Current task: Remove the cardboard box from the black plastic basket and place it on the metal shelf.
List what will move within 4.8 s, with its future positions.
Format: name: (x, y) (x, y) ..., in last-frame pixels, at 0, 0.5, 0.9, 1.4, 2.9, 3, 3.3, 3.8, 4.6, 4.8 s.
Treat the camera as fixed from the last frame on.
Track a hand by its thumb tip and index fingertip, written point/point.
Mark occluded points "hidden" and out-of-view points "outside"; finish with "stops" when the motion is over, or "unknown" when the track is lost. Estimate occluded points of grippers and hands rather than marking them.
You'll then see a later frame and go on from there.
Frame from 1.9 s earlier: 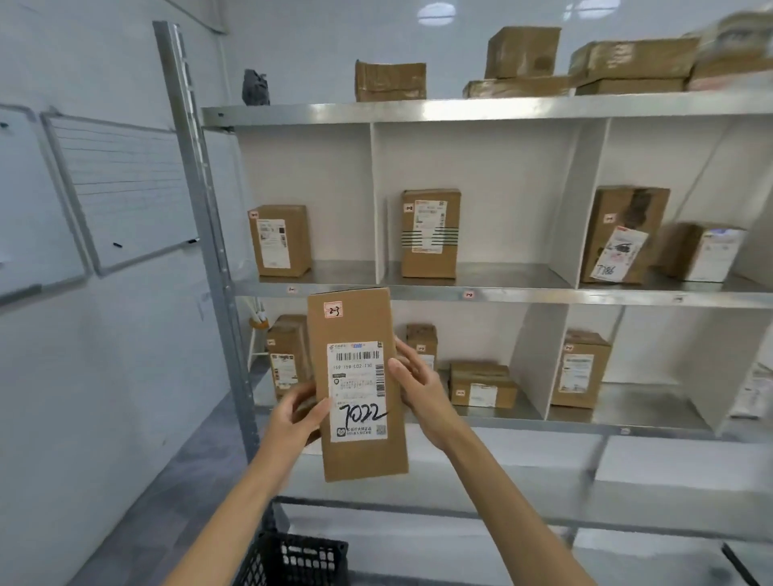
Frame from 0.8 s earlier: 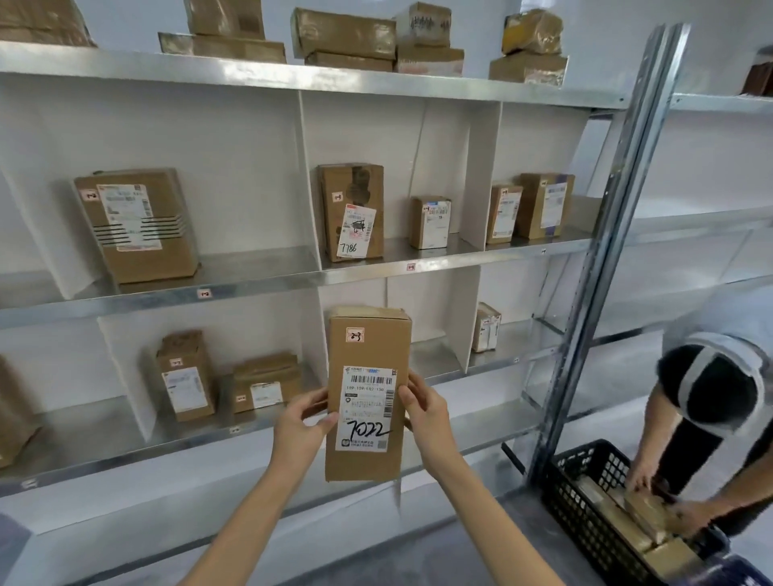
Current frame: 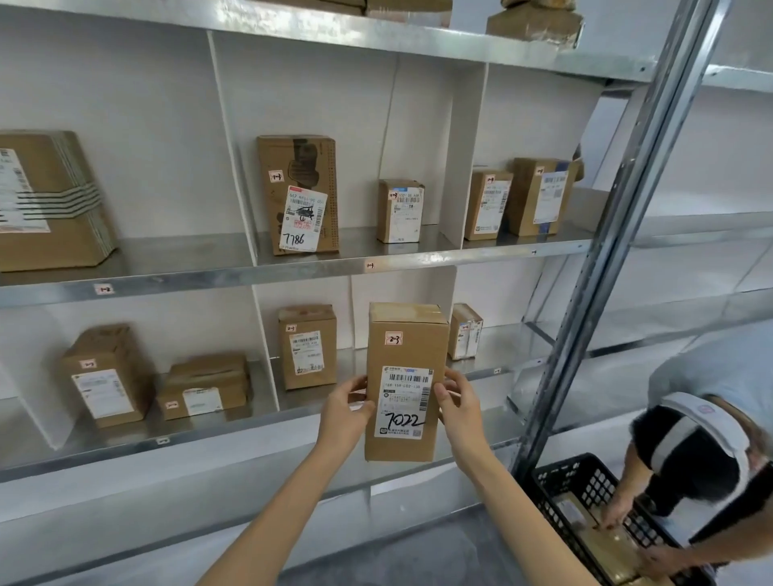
cardboard box marked 7022: (405, 383) (397, 337) (394, 329) (385, 329) (382, 327) (382, 327) (382, 327) (382, 327) hidden hidden
left hand: (373, 401)/(372, 374) (377, 343)/(374, 334) (380, 339)/(374, 336) (372, 344)/(367, 341) (363, 326)/(346, 311) (360, 322)/(344, 307) (359, 314)/(341, 301) (225, 352)/(222, 340) unknown
right hand: (436, 383)/(434, 369) (423, 350)/(417, 332) (415, 343)/(404, 328) (406, 336)/(396, 325) (407, 328)/(409, 309) (407, 327)/(409, 307) (388, 309)/(393, 297) (284, 339)/(276, 338) outside unknown

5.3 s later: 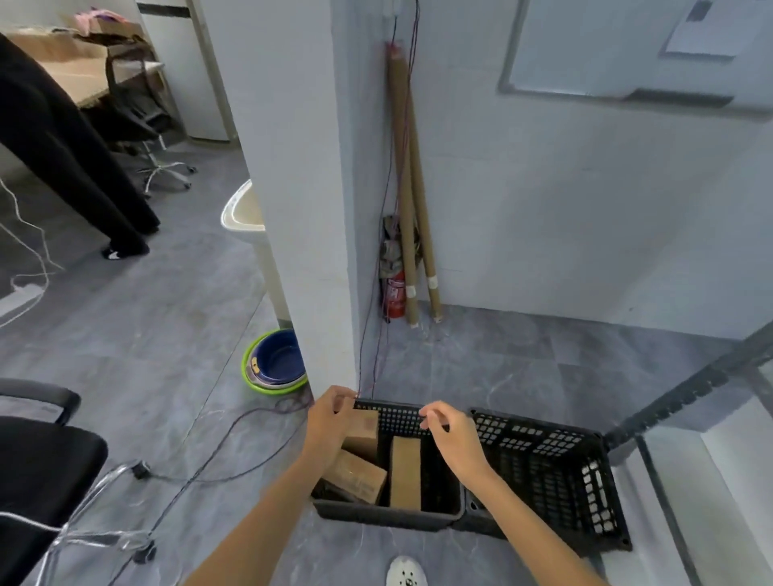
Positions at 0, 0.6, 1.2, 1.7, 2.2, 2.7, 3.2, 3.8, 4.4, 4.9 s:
cardboard box with yellow-marked label: (361, 430) (361, 430) (372, 424) (420, 327) (488, 170) (613, 127) (751, 116) outside outside outside
left hand: (349, 400)/(357, 400) (342, 415)/(344, 408) (347, 435)/(351, 429) (384, 344)/(392, 340) (460, 182)/(450, 192) (545, 166)/(539, 143) (704, 155)/(631, 122) outside/(742, 130) outside outside
right hand: (428, 412)/(418, 415) (391, 418)/(388, 414) (391, 425)/(389, 425) (459, 317)/(454, 343) (531, 201)/(534, 205) (644, 157)/(633, 151) outside/(771, 149) outside outside outside

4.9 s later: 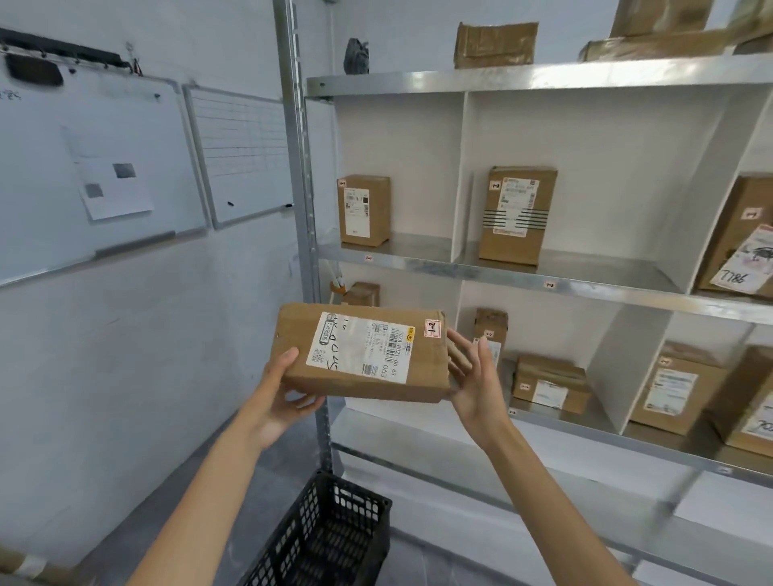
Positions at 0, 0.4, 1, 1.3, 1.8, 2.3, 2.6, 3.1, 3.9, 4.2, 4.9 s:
cardboard box with yellow-marked label: (361, 353) (420, 355) (464, 353) (493, 353) (495, 381) (454, 363) (442, 362) (409, 345) (408, 324) (408, 326) (419, 327)
left hand: (305, 350)/(308, 354) (365, 378)/(374, 365) (424, 382)/(417, 369) (443, 377)/(433, 369) (491, 385)/(474, 385) (442, 370)/(433, 359) (431, 367)/(421, 356) (399, 353)/(392, 343) (410, 330)/(397, 315) (401, 332)/(395, 318) (410, 332)/(405, 317)
right hand: (479, 336)/(444, 332) (500, 335)/(489, 309) (528, 329)/(523, 321) (548, 316)/(540, 312) (518, 325)/(518, 312) (468, 324)/(480, 303) (453, 320)/(460, 312) (418, 318)/(431, 305) (413, 320)/(426, 311) (409, 329)/(425, 322) (424, 331)/(431, 318)

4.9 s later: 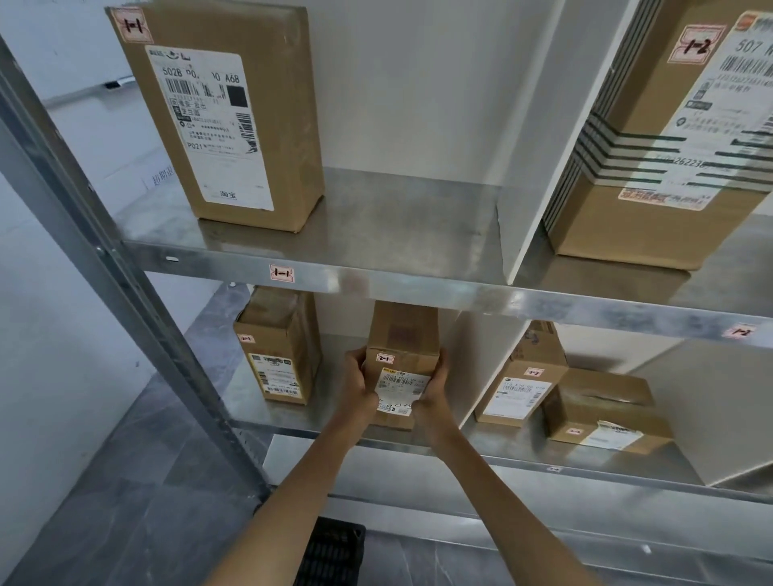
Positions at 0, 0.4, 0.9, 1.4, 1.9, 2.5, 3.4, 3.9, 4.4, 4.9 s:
left hand: (388, 378)/(375, 351) (389, 384)/(376, 347) (344, 372)/(323, 350) (189, 436)/(205, 402) outside unknown
right hand: (413, 375)/(424, 347) (417, 353)/(418, 342) (420, 400)/(422, 383) (307, 440)/(311, 391) outside unknown

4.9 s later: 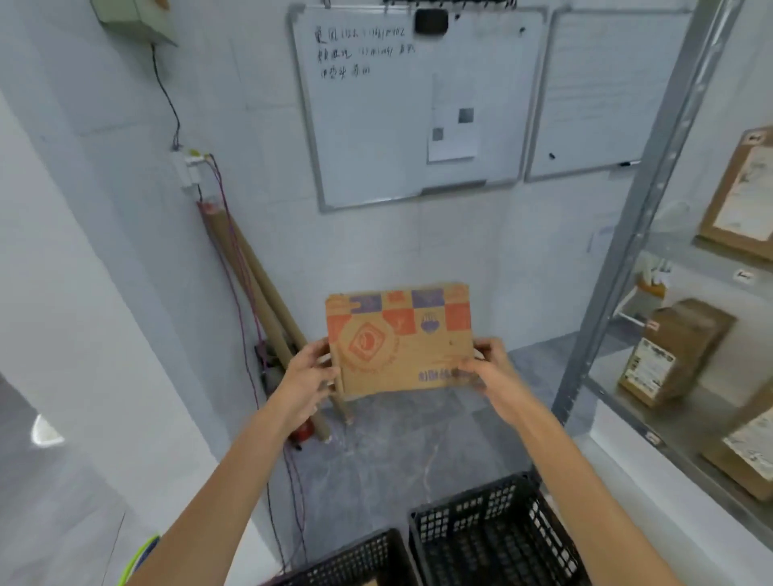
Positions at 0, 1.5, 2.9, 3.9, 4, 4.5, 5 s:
cardboard box with red and blue print: (401, 341) (559, 390) (727, 425) outside outside outside outside
left hand: (336, 369)/(340, 343) (481, 343)/(489, 345) (640, 448)/(641, 365) (769, 337)/outside (770, 313)/outside outside outside
right hand: (458, 363)/(466, 350) (654, 420)/(687, 379) (732, 579)/outside outside outside outside outside

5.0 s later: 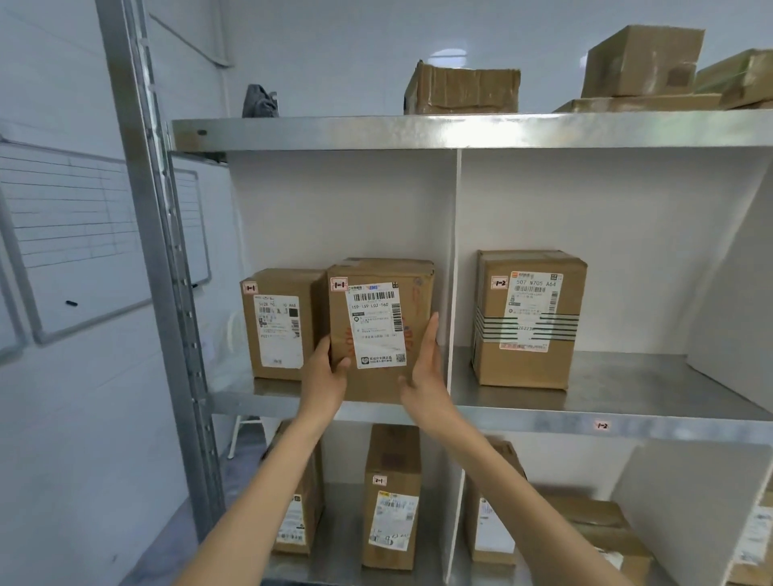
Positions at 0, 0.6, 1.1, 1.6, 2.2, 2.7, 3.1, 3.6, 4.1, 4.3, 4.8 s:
cardboard box with red and blue print: (380, 330) (389, 318) stops
left hand: (350, 357)/(346, 336) (358, 345)/(353, 328) (364, 345)/(335, 318) (341, 325)/(328, 301) (285, 373)/(278, 346) outside unknown
right hand: (396, 378)/(436, 313) (403, 365)/(436, 302) (399, 379)/(425, 317) (384, 360)/(394, 304) (341, 382)/(349, 329) outside unknown

